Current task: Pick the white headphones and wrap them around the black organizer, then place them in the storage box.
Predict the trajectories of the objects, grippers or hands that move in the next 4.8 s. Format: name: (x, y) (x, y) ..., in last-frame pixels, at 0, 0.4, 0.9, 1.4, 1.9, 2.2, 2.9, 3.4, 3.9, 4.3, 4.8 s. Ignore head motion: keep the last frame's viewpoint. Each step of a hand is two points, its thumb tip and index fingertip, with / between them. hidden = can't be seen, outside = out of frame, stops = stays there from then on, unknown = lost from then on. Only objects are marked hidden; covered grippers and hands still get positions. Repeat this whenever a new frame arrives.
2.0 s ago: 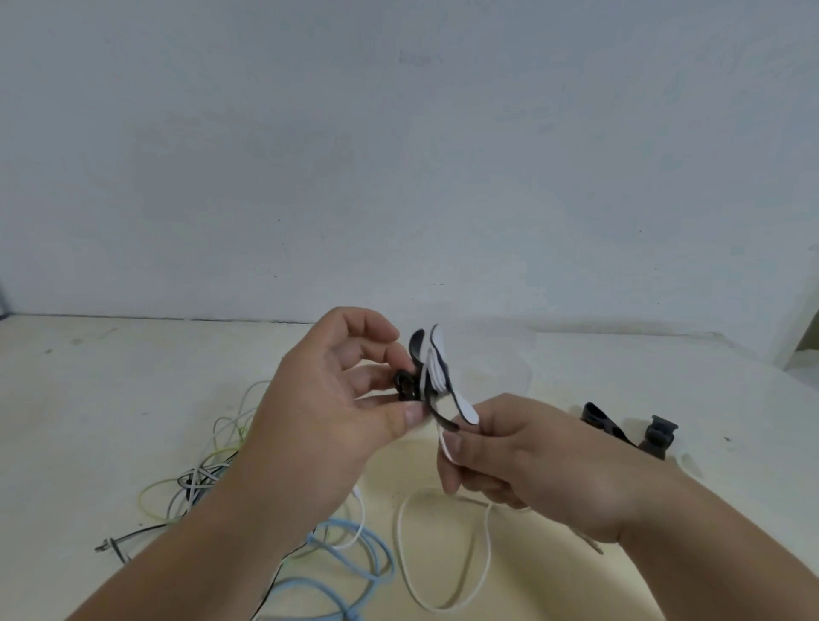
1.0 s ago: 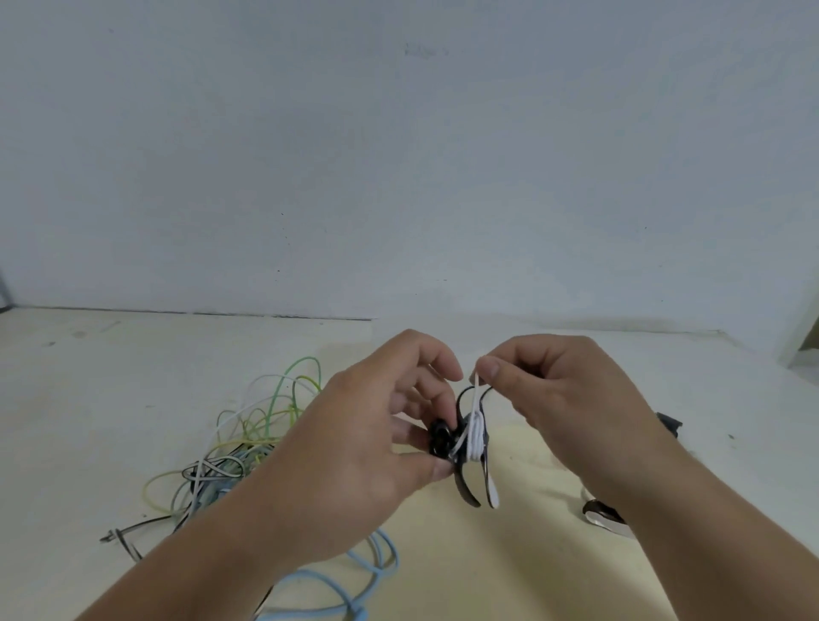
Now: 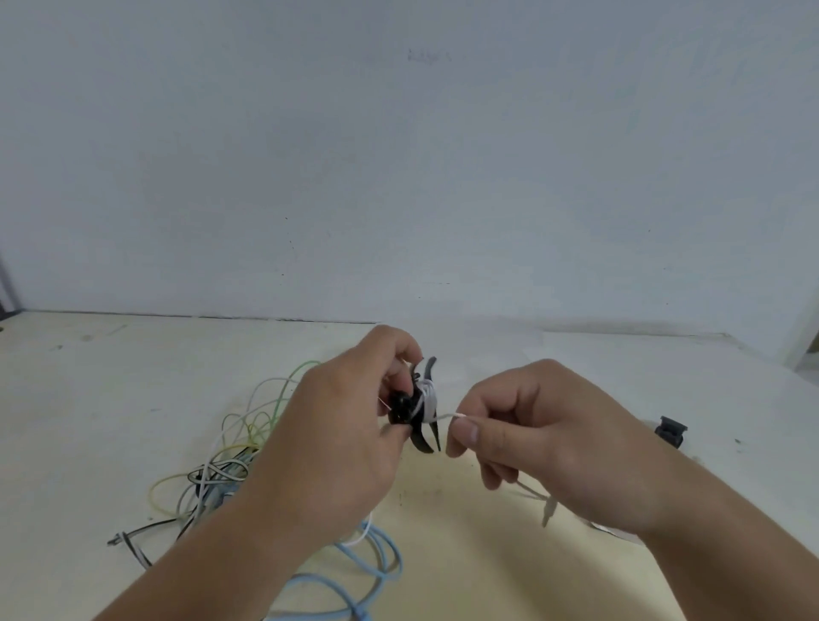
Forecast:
black cable organizer: (416, 406) (457, 450) (454, 401) (410, 373) (396, 366) (402, 370) (421, 382) (433, 405) (445, 430) (442, 434) (453, 455)
white earphones: (426, 399) (471, 445) (465, 395) (417, 367) (405, 361) (411, 364) (429, 378) (435, 394) (455, 428) (455, 433) (466, 458)
left hand: (418, 420)/(431, 364) (450, 459)/(469, 394) (451, 438)/(440, 369) (413, 397)/(423, 355) (403, 389)/(409, 349) (406, 391)/(415, 351) (410, 402)/(435, 363) (413, 405)/(441, 382) (429, 441)/(471, 400) (422, 441)/(455, 399) (428, 458)/(477, 426)
right hand: (453, 428)/(458, 459) (481, 363)/(491, 393) (451, 427)/(458, 478) (455, 419)/(467, 461) (457, 403)/(454, 424) (458, 447)/(449, 467) (496, 393)/(499, 425) (508, 395)/(522, 416) (487, 394)/(495, 411) (471, 376)/(479, 395) (482, 416)/(475, 427)

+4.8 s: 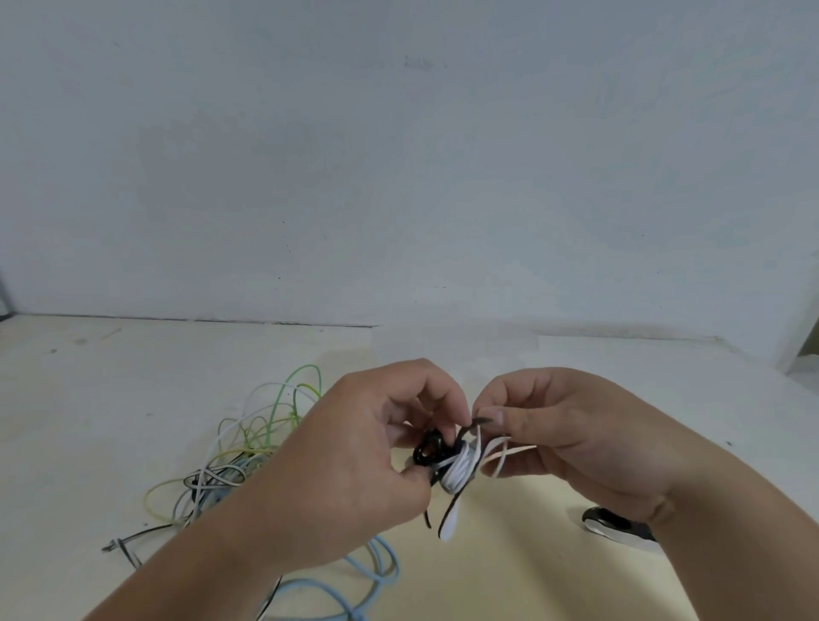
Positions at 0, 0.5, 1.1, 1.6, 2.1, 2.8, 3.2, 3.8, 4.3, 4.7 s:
black cable organizer: (449, 460) (453, 432) (386, 360) (369, 350) (389, 367) (396, 376) (422, 435) (451, 434) (400, 381) (405, 400)
white earphones: (462, 462) (462, 432) (390, 358) (373, 349) (393, 365) (402, 373) (435, 438) (460, 433) (408, 375) (416, 398)
left hand: (424, 462)/(473, 431) (437, 448)/(491, 402) (367, 393)/(403, 329) (362, 375)/(379, 312) (379, 393)/(408, 331) (383, 395)/(419, 336) (408, 437)/(461, 430) (449, 448)/(472, 385) (400, 400)/(405, 356) (392, 419)/(430, 381)
right hand: (478, 421)/(471, 431) (461, 406)/(442, 431) (489, 405)/(479, 404) unknown

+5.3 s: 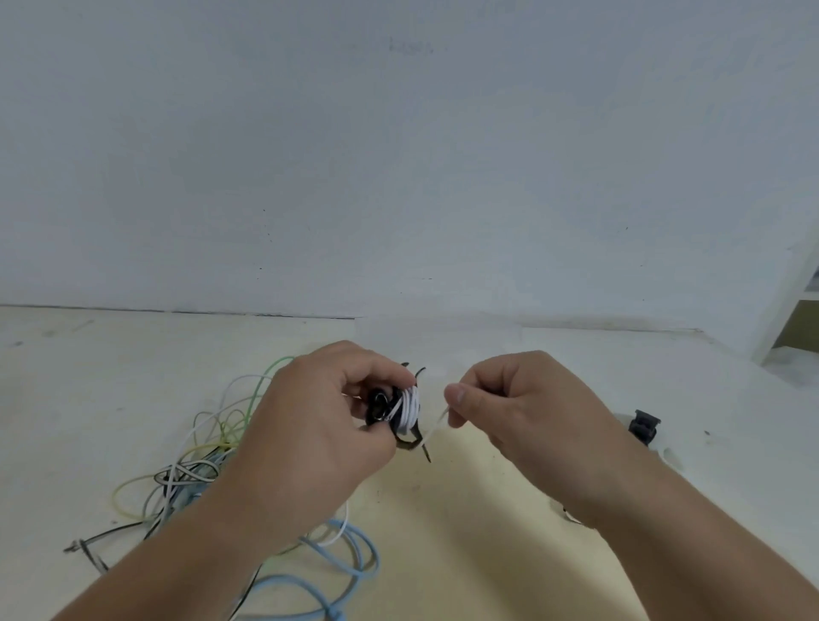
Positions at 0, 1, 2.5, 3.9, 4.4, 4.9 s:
black cable organizer: (397, 410) (425, 437) (411, 380) (388, 378) (413, 402) (416, 396)
white earphones: (407, 410) (438, 442) (399, 385) (398, 368) (424, 393) (401, 399)
left hand: (378, 423)/(424, 386) (393, 448)/(445, 394) (432, 407)/(432, 355) (389, 368)/(373, 349) (429, 409)/(420, 371) (437, 413)/(437, 371)
right hand: (444, 386)/(455, 434) (455, 382)/(446, 418) (409, 393)/(422, 416) (413, 419)/(420, 427) (448, 374)/(445, 386) (427, 397)/(432, 397)

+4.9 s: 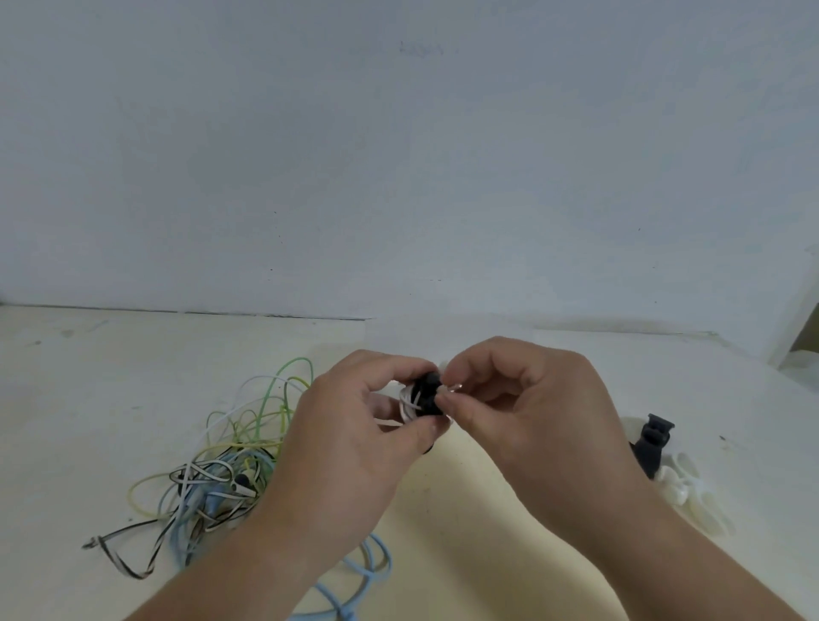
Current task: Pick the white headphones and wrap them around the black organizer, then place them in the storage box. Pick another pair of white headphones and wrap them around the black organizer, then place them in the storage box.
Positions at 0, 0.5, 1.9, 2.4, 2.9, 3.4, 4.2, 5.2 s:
black cable organizer: (427, 398) (437, 415) (431, 409) (430, 418) (483, 388) (429, 347) (415, 374) (415, 374)
white earphones: (412, 401) (427, 414) (434, 400) (434, 405) (468, 383) (422, 356) (401, 377) (401, 377)
white earphones: (205, 478) (205, 478) (205, 478) (205, 478) (205, 478) (205, 478) (205, 478) (349, 424)
tangle of colored earphones: (227, 489) (227, 489) (227, 489) (227, 489) (227, 489) (227, 489) (227, 489) (313, 511)
left hand: (448, 416)/(448, 373) (437, 379)/(455, 364) (417, 404)/(438, 382) (425, 407)/(428, 391) (385, 380)/(389, 358) (370, 404)/(393, 350) (328, 353)/(363, 336) (244, 363)/(217, 364)
right hand: (438, 400)/(444, 400) (438, 384)/(411, 386) (445, 393)/(423, 383) (440, 407)/(411, 396) (471, 400)/(451, 376) (436, 360)/(441, 369) (417, 365)/(429, 393) (462, 366)/(461, 385)

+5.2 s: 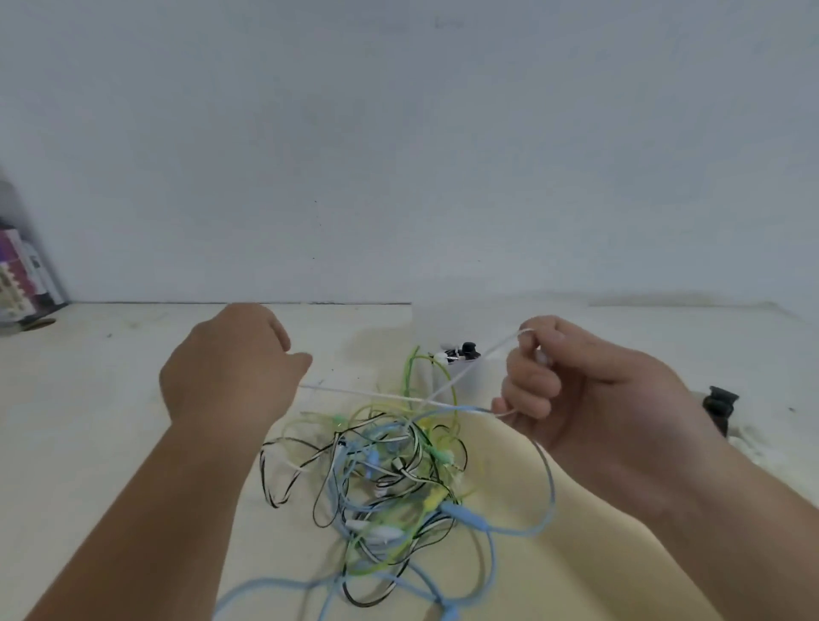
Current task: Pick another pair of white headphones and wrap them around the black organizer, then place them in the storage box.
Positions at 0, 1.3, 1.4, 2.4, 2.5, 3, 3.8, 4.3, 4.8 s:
white earphones: (416, 398) (435, 326) (431, 320) (457, 384) (450, 377) (422, 391) (447, 361) (446, 395) (436, 394)
tangle of colored earphones: (386, 480) (312, 443) (315, 442) (353, 457) (353, 461) (352, 464) (330, 441) (344, 461) (364, 476)
left hand: (306, 345)/(283, 347) (296, 341)/(313, 313) (306, 347)/(318, 321) (298, 328)/(322, 289) (308, 326)/(325, 290) (306, 322)/(317, 284) (289, 349)/(305, 339) (364, 333)/(337, 361) (435, 348)/(397, 394)
right hand: (530, 338)/(531, 356) (538, 348)/(553, 373) (548, 326)/(548, 347) (510, 430)/(506, 396) (524, 392)/(514, 352) (450, 501)/(455, 493) (708, 273)/(744, 285) (542, 359)/(532, 381) (455, 452)/(483, 477)

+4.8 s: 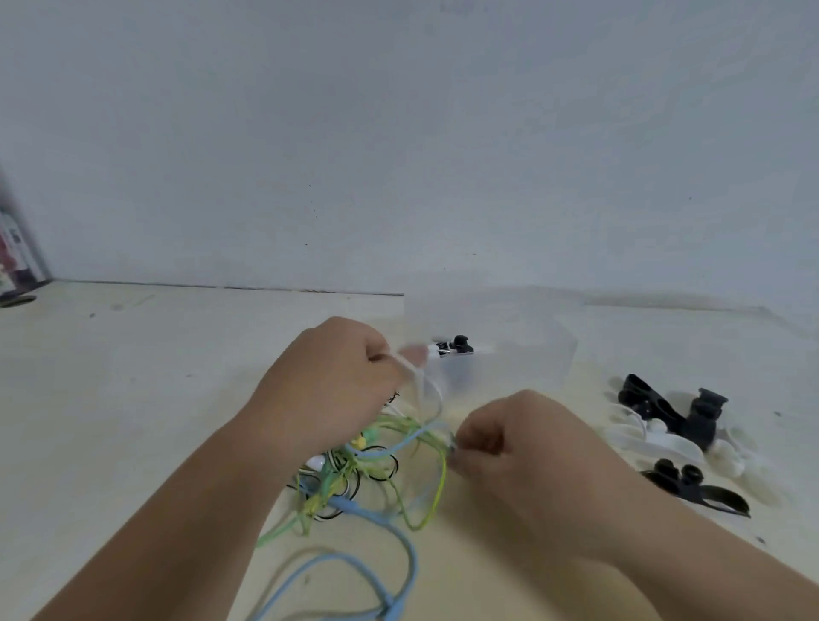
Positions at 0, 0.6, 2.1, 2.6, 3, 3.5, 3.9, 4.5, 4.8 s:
white earphones: (425, 387) (450, 341) (472, 370) (463, 394) (479, 367) (496, 357) (474, 344) (467, 423) (439, 380)
tangle of colored earphones: (348, 467) (330, 436) (392, 454) (393, 462) (402, 450) (402, 463) (365, 449) (344, 434) (377, 454)
left hand: (426, 340)/(385, 385) (365, 330)/(344, 352) (422, 366)/(417, 367) (422, 315)/(408, 358) (414, 339)/(416, 351) (499, 393)/(465, 376) (375, 403)/(377, 378) (371, 370)/(391, 313) (400, 381)/(447, 322)
right hand: (442, 447)/(469, 472) (606, 272)/(608, 300) (499, 380)/(533, 409) (472, 410)/(515, 433) (511, 359)/(563, 390) (510, 341)/(530, 378) (583, 280)/(581, 320) (556, 421)/(521, 373) (443, 422)/(441, 413)

